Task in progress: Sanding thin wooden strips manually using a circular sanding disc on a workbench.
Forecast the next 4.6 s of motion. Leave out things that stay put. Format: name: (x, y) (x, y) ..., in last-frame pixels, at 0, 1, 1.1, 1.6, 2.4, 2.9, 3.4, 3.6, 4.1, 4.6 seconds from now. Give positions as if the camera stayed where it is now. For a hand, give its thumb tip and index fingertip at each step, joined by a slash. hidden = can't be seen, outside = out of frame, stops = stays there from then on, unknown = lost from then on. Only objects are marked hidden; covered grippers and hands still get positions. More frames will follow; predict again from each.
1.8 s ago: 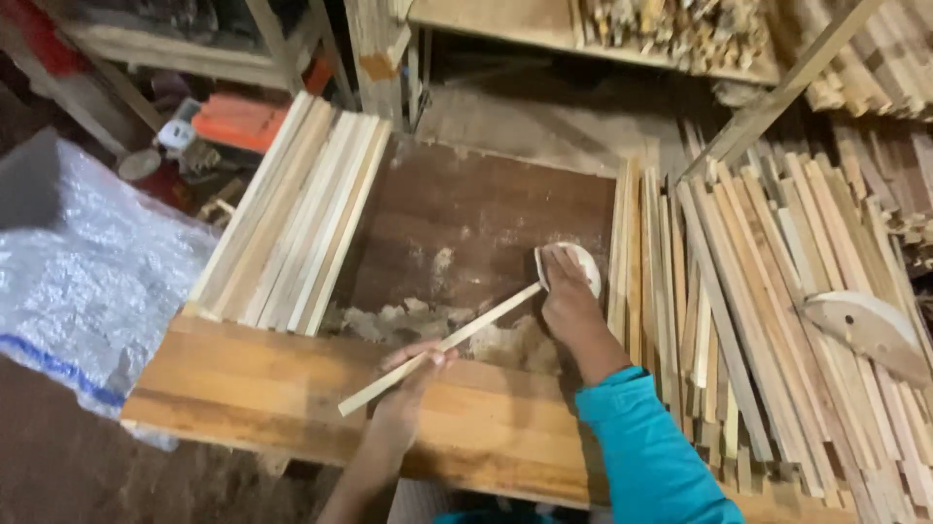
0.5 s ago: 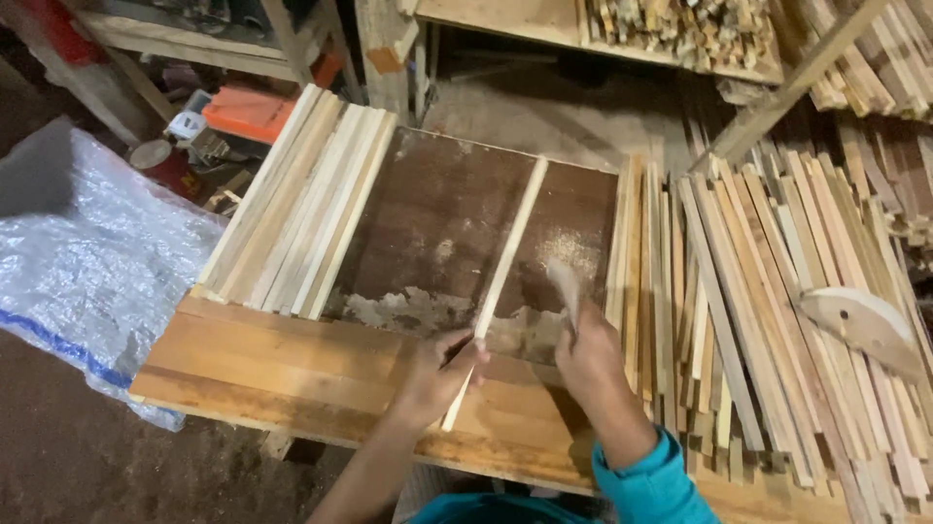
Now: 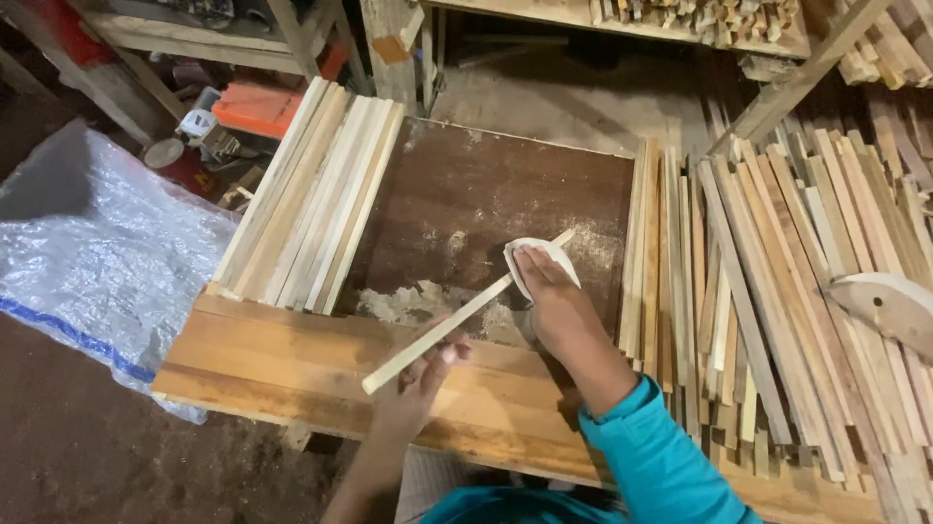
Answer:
round sanding disc: (541, 269) (571, 239) (557, 238) (536, 255) (561, 247) (567, 250) (565, 236) (490, 298) (482, 310) (492, 299)
left hand: (438, 351)/(451, 323) (420, 326)/(443, 320) (417, 323)/(442, 319) (417, 324)/(446, 330) (438, 334)/(440, 324) (425, 333)/(437, 335) (435, 326)/(446, 333) (448, 336)/(451, 331) (446, 345)/(437, 340) (445, 350)/(442, 336)
right hand: (550, 308)/(519, 253) (545, 220)/(540, 229) (533, 231)/(526, 239) (512, 251)/(499, 248) (547, 273)/(538, 251) (547, 260)/(533, 238) (554, 255)/(540, 224) (499, 312)/(480, 270) (484, 340)/(455, 282) (485, 315)/(470, 270)

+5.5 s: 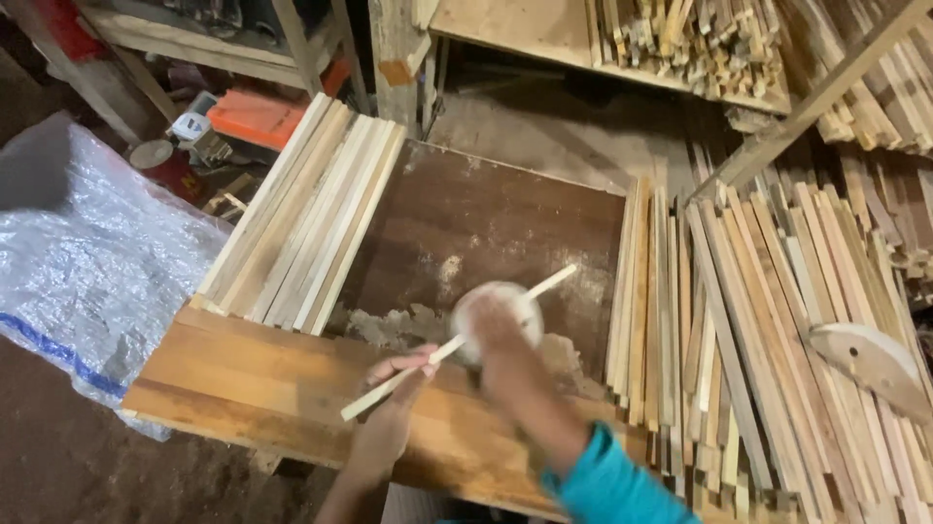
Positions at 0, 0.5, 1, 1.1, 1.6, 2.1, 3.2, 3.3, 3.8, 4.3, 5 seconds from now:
round sanding disc: (497, 320) (506, 327) (519, 317) (488, 345) (396, 242) (325, 202) (307, 197) (309, 215) (386, 352) (469, 415) (620, 357)
thin pale wooden strip: (461, 341) (467, 352) (465, 354) (461, 349) (357, 265) (293, 235) (282, 239) hidden hidden hidden hidden
left hand: (430, 369)/(430, 365) (438, 398)/(444, 388) (434, 393)/(440, 387) (426, 394)/(430, 387) (331, 348)/(328, 318) (259, 294)/(256, 289) (258, 277)/(183, 246) (258, 280)/(202, 249) (254, 283)/(212, 268) (281, 240)/(244, 205) (521, 310)/(507, 267)
right hand: (485, 337)/(478, 328) (504, 315)/(493, 300) (514, 313)/(515, 286) (484, 356)/(470, 324) (379, 217)/(396, 233) (318, 184)/(337, 181) (298, 177)/(316, 182) (298, 197)/(318, 202) (379, 330)/(377, 309) (465, 393)/(465, 376) (637, 374)/(646, 350)

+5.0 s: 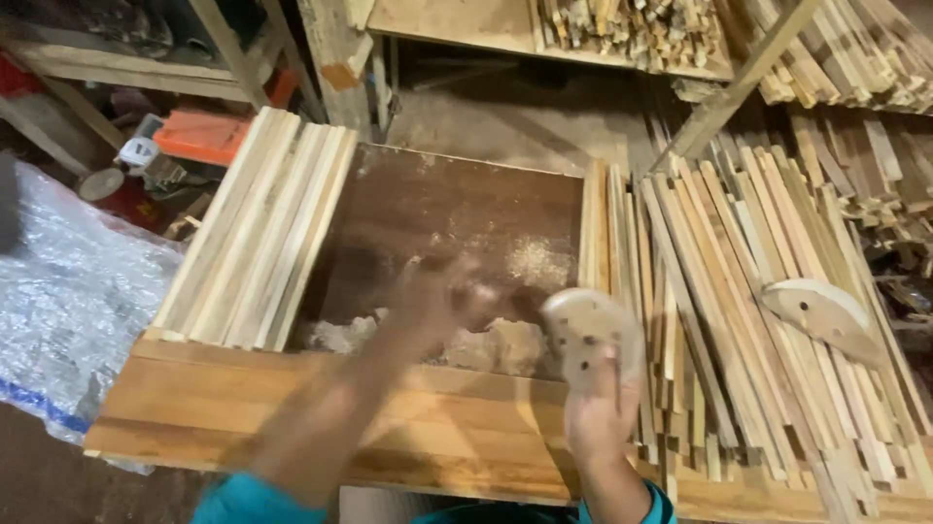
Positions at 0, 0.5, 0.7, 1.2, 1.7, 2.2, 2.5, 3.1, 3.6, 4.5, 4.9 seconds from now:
round sanding disc: (592, 341) (735, 410) (713, 408) (506, 308) (460, 336) (451, 334) (528, 263) (479, 290) (463, 303) (500, 277) (514, 260)
thin wooden strip with a dark patch: hidden (611, 264) (606, 274) (458, 351) (432, 341) (427, 338) (427, 329) (425, 335) (424, 336) (426, 334) (428, 329)
left hand: (488, 304)/(472, 263) (641, 327)/(634, 320) (594, 310)/(594, 299) (418, 382)/(433, 366) (389, 355)/(396, 350) (382, 356)/(397, 363) (383, 344)/(409, 346) (385, 355)/(406, 348) (383, 355)/(405, 350) (392, 362)/(393, 362) (385, 356)/(390, 365)
right hand: (608, 356)/(618, 331) (697, 433)/(739, 429) (711, 419)/(726, 400) (521, 335)/(506, 288) (472, 348)/(456, 317) (456, 312)/(453, 308) (498, 257)/(500, 255) (481, 292)/(456, 294) (470, 302)/(448, 297) (487, 281)/(493, 266) (507, 290)/(484, 249)

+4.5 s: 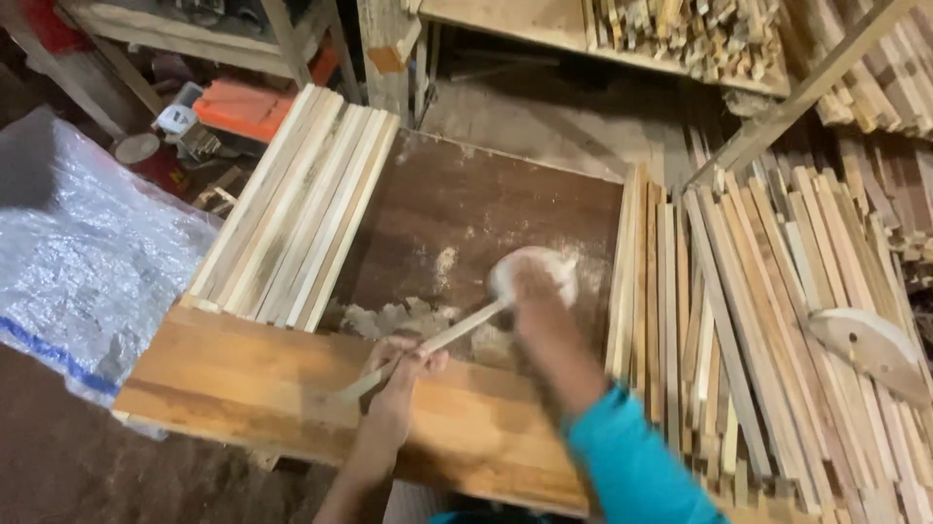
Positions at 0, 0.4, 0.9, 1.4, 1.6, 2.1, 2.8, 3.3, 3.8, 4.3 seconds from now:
round sanding disc: (534, 279) (547, 263) (538, 272) (533, 268) (510, 285) (523, 276) (545, 270) (531, 281) (558, 266) (531, 361)
thin wooden strip with a dark patch: (459, 330) (463, 326) (463, 331) (459, 324) (468, 319) (464, 327) (463, 326) (467, 332) (461, 318) (440, 293)
left hand: (424, 355)/(424, 356) (418, 349)/(422, 358) (417, 347)/(427, 360) (425, 349)/(430, 354) (432, 353)/(431, 354) (432, 353)/(431, 350) (435, 354)/(437, 348) (439, 362)/(437, 356) (398, 346)/(418, 335) (467, 332)/(468, 315)
right hand: (521, 283)/(526, 268) (537, 293)/(517, 249) (531, 301)/(515, 250) (528, 296)/(516, 252) (513, 326)/(494, 275) (517, 302)/(492, 259) (531, 279)/(524, 255) (535, 334)/(509, 262) (550, 290)/(531, 255) (539, 353)/(518, 336)

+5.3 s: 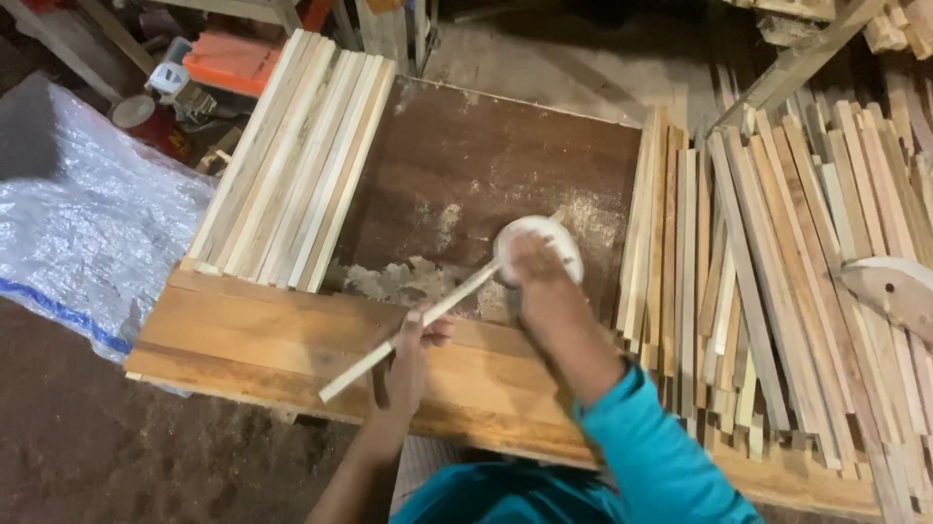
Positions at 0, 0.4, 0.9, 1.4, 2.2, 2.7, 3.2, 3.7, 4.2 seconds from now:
round sanding disc: (538, 255) (564, 227) (560, 222) (564, 224) (536, 240) (551, 227) (577, 221) (570, 226) (570, 225)
left hand: (423, 322)/(436, 307) (413, 316)/(422, 311) (414, 316)/(416, 323) (419, 321)/(424, 327) (430, 317)/(432, 314) (430, 313)/(438, 325) (443, 325)/(441, 322) (442, 321)/(449, 321) (442, 321)/(440, 315)
right hand: (526, 286)/(509, 247) (560, 248)/(533, 217) (551, 234)/(521, 217) (550, 234)/(525, 211) (522, 258)/(507, 227) (533, 240)/(524, 212) (560, 224)/(551, 206) (556, 234)/(547, 211) (558, 238)/(536, 212)

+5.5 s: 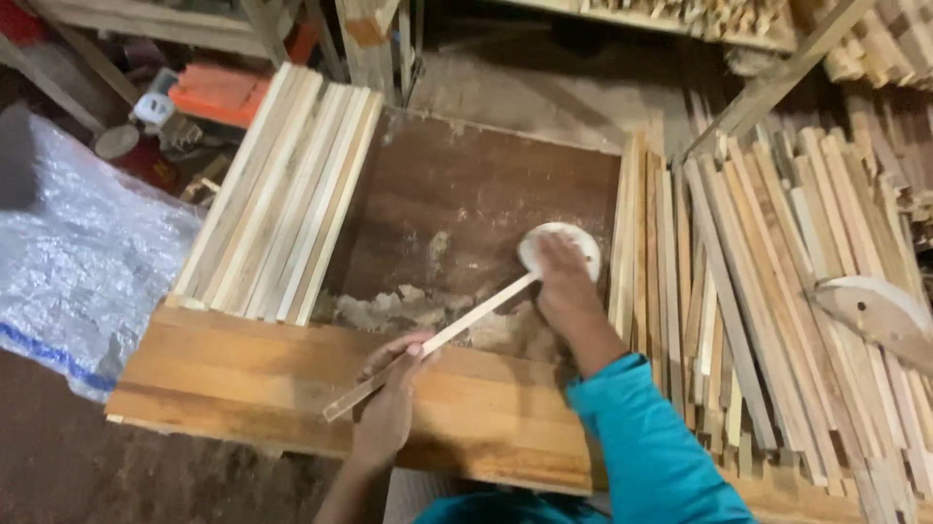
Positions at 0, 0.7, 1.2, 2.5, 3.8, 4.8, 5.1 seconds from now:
round sanding disc: (560, 255) (537, 270) (564, 226) (285, 143) (496, 388) (839, 384) (827, 375)
thin wooden strip with a dark patch: (450, 332) (444, 334) (433, 330) (271, 221) hidden hidden hidden
left hand: (414, 359)/(425, 344) (411, 364)/(427, 350) (411, 354)/(415, 342) (259, 287)/(143, 265) (273, 203)/(228, 176) (760, 308)/(723, 275) (752, 288)/(708, 262)
right hand: (545, 268)/(533, 235) (535, 296)/(517, 261) (574, 247)/(561, 212) (268, 159)/(297, 144) (486, 386)/(476, 352) (883, 416)/(888, 392) (838, 409)/(899, 407)

